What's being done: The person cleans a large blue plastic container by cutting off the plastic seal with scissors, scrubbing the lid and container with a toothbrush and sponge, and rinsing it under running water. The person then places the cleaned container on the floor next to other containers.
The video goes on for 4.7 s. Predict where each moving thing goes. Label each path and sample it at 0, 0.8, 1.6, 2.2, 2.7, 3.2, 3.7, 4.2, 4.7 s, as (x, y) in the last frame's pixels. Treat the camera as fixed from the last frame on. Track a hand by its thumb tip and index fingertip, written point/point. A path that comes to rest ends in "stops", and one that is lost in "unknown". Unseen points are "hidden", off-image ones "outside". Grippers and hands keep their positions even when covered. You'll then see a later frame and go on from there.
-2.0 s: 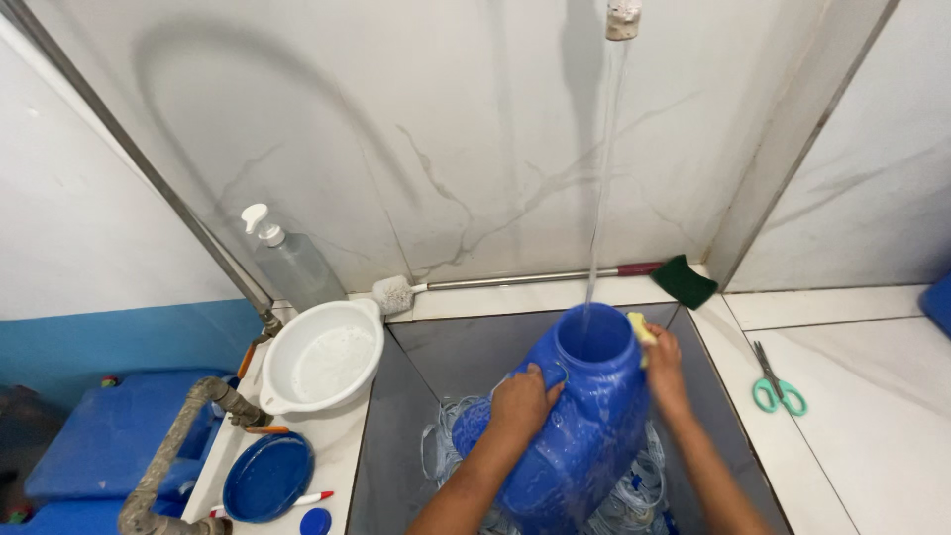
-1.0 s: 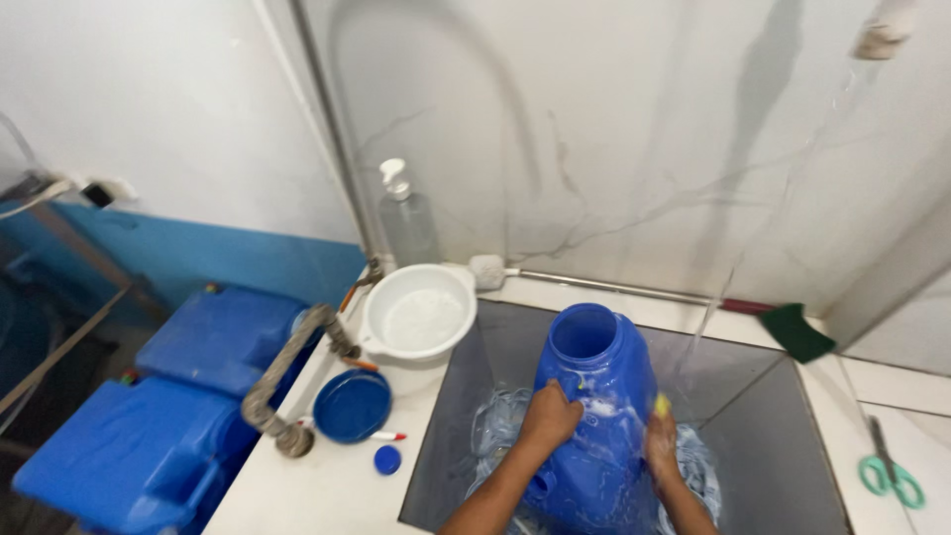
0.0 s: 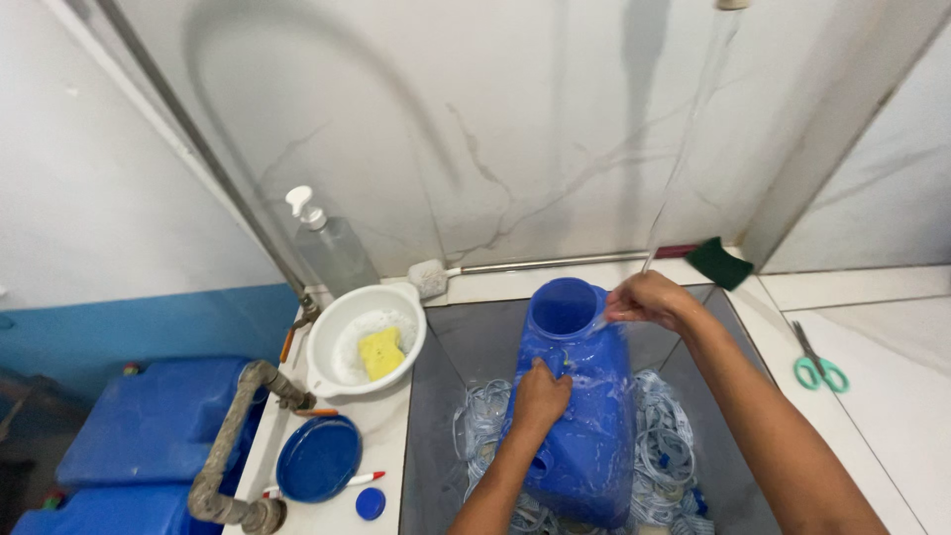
large blue plastic container: (576, 401) (596, 413) (636, 398) (628, 387) (603, 392) (587, 410) (617, 398) (578, 418) (537, 406)
left hand: (564, 375)/(540, 366) (587, 386)/(569, 354) (656, 349)/(647, 326) (613, 322)/(613, 308) (598, 353)/(579, 367) (567, 399)/(547, 377) (628, 344)/(607, 330) (549, 410)/(535, 400) (475, 397)/(461, 408)
right hand: (624, 292)/(614, 302) (627, 268)/(619, 283) (623, 261)/(614, 273) (625, 280)/(620, 287) (628, 279)/(623, 294) (620, 278)/(613, 284) (629, 276)/(620, 281) (629, 268)/(623, 291) (616, 347)/(605, 334)

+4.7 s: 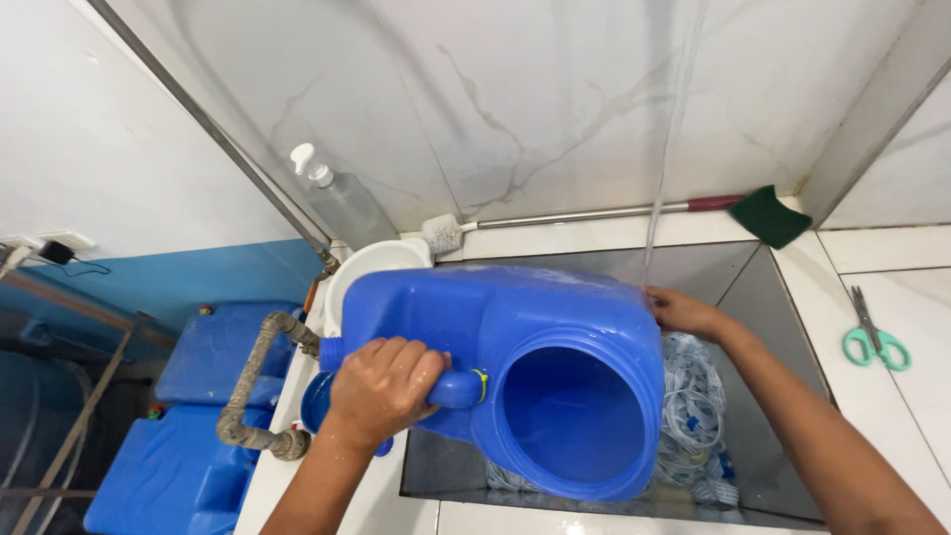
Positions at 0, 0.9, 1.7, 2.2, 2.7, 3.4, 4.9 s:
large blue plastic container: (505, 372) (485, 371) (460, 367) (461, 373) (454, 369) (485, 371) (508, 407)
teal-handled scissors: (869, 333) (872, 330) (699, 364) (651, 346) (683, 371) (629, 317) (869, 358)
left hand: (444, 359)/(426, 370) (345, 362)/(330, 347) (312, 335)/(307, 316) (311, 336)/(310, 318) (301, 339)/(304, 324) (356, 362)/(345, 349) (461, 386)/(447, 409)
right hand: (640, 308)/(631, 294) (870, 345)/(885, 357) (709, 374)/(702, 337) (685, 345)/(663, 328) (699, 391)/(702, 353) (632, 325)/(638, 321) (617, 306)/(615, 317)

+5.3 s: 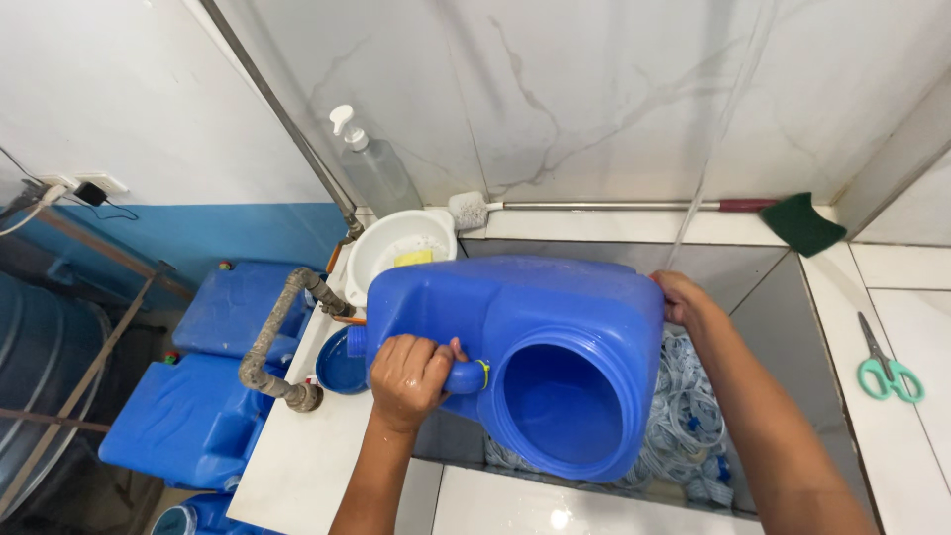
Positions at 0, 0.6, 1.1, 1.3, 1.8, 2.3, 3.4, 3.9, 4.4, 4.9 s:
large blue plastic container: (517, 357) (550, 349) (628, 359) (651, 354) (642, 357) (620, 330) (509, 286) (505, 286) (502, 276) (589, 288)
left hand: (456, 336)/(442, 354) (517, 316)/(508, 322) (627, 308)/(602, 297) (657, 304)/(638, 286) (657, 279)/(635, 287) (504, 328)/(514, 335) (359, 309)/(380, 302) (340, 333)/(365, 328) (356, 338)/(379, 328) (422, 250)/(396, 203)
right hand: (645, 275)/(637, 281) (658, 265)/(657, 269) (670, 219)/(658, 238) (667, 218)/(657, 229) (664, 284)/(658, 239) (602, 290)/(623, 246) (645, 143)/(669, 140) (660, 148)/(682, 150) (658, 119)/(677, 112) (670, 263)/(678, 241)

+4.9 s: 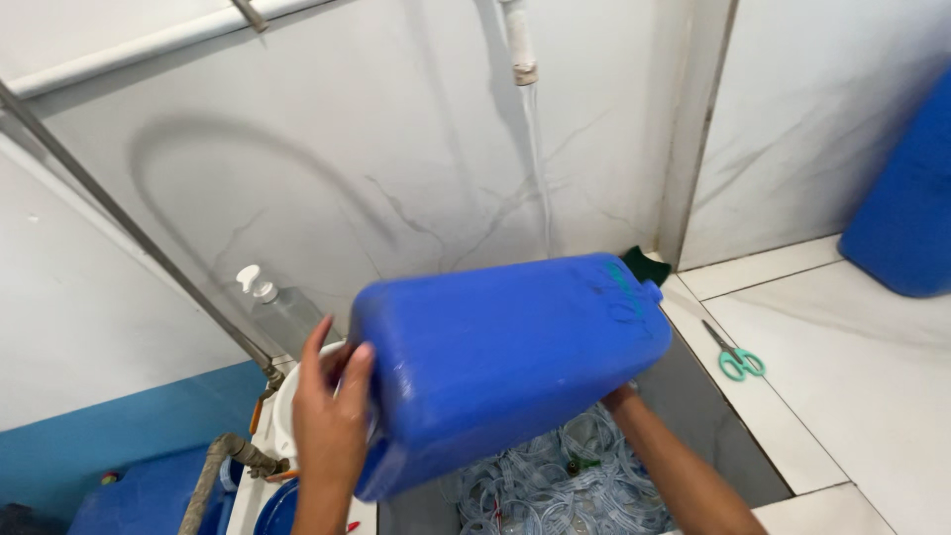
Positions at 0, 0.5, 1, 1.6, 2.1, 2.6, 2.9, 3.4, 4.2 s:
large blue plastic container: (505, 364) (531, 235) (516, 395) (552, 418) (574, 416) (571, 416) (572, 410) (487, 358) (469, 386)
left hand: (362, 361)/(331, 331) (609, 166)/(546, 80) (425, 334)/(390, 312) (538, 374)/(521, 368) (552, 349)/(550, 344) (541, 345)/(537, 369) (524, 397)/(525, 400) (393, 445)/(421, 443) (324, 494)/(339, 483)
right hand: (561, 331)/(562, 313) (539, 279)/(540, 256) (613, 314)/(625, 298) (549, 305)/(545, 315) (546, 289)/(539, 304) (552, 309)/(547, 315) (551, 381)/(543, 340) (497, 253)/(510, 213) (528, 247)/(544, 245)

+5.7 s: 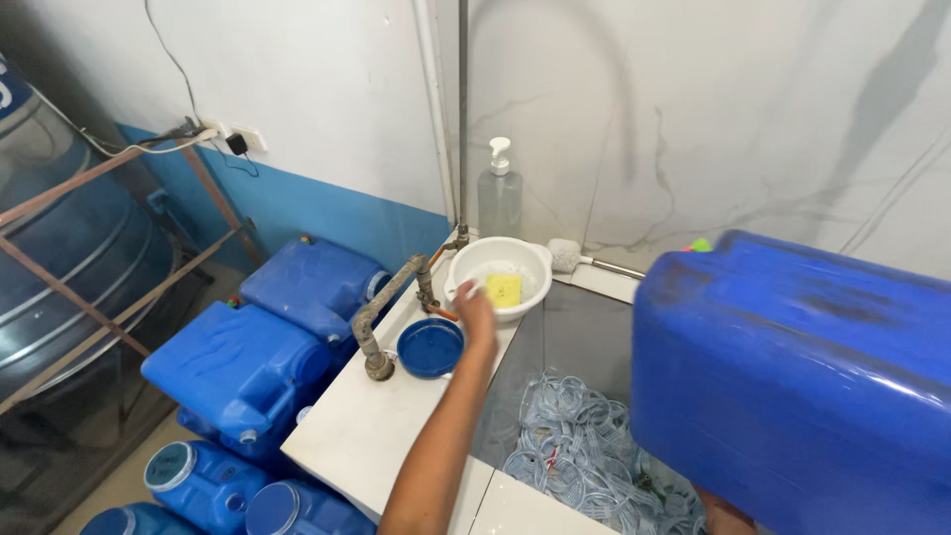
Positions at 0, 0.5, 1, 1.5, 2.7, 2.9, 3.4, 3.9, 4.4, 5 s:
large blue plastic container: (802, 386) (826, 435) (774, 390) (775, 401) (765, 451) (694, 454) (710, 461) (692, 445) (620, 429) (618, 397)
dark green scouring pad: (870, 360) (870, 360) (870, 360) (870, 360) (870, 360) (870, 360) (870, 360) (870, 360) (821, 392) hidden
left hand: (479, 290)/(473, 279) (422, 275)/(427, 279) (423, 296)/(417, 286) (447, 329)/(439, 309) (513, 317)/(511, 298) (627, 355)/(628, 333) (720, 423)/(716, 388) (668, 425)/(671, 407) (533, 413)/(549, 377) (512, 399)/(521, 350)
right hand: (688, 310)/(687, 307) (696, 374)/(692, 363) (684, 411)/(681, 394) (683, 423)/(680, 400) (879, 499)/(896, 464) (759, 426)/(783, 410) (743, 354)/(728, 357) (783, 365)/(784, 348) (809, 417)/(816, 398) (739, 426)/(696, 429)

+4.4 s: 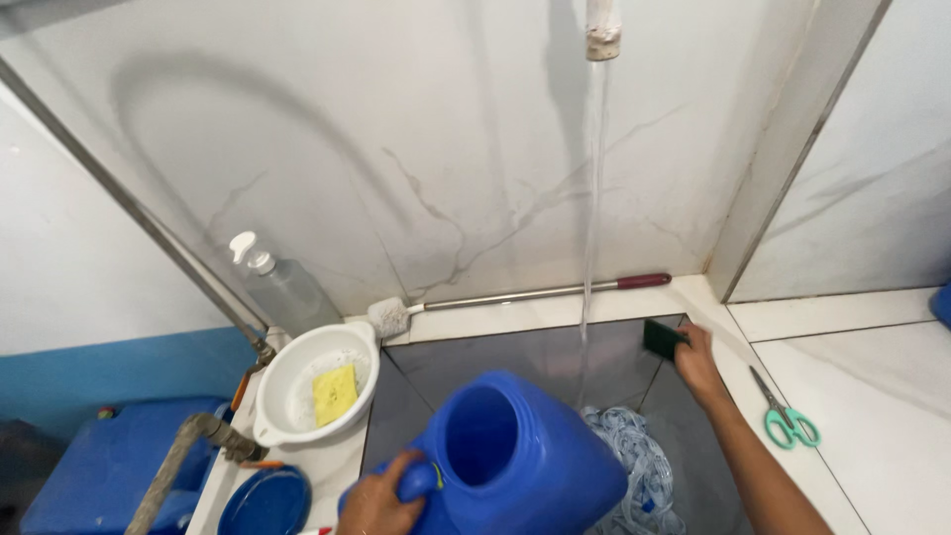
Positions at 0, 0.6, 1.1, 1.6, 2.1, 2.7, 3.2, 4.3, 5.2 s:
large blue plastic container: (513, 464) (492, 439) (502, 419) (493, 415) (492, 423) (535, 451) (579, 433) (627, 453) (650, 484)
dark green scouring pad: (663, 339) hidden hidden hidden (682, 299) (700, 311) stops
small blue cap: outside outside outside outside outside outside outside hidden (597, 321)
left hand: (419, 498)/(423, 447) (382, 505)/(375, 441) (369, 478)/(362, 416) (358, 477)/(349, 422) (386, 481)/(382, 419) (509, 428)/(470, 400) (576, 378)/(555, 357) (351, 524)/(340, 502) (598, 316)/(603, 316)
right hand: (675, 348)/(673, 327) (619, 395)/(591, 409) (641, 345)/(607, 356) (616, 314)/(592, 316) (690, 310)/(682, 290) (583, 329)/(576, 342) (569, 312)/(563, 323) (614, 396)/(631, 413) (611, 436)/(624, 456)

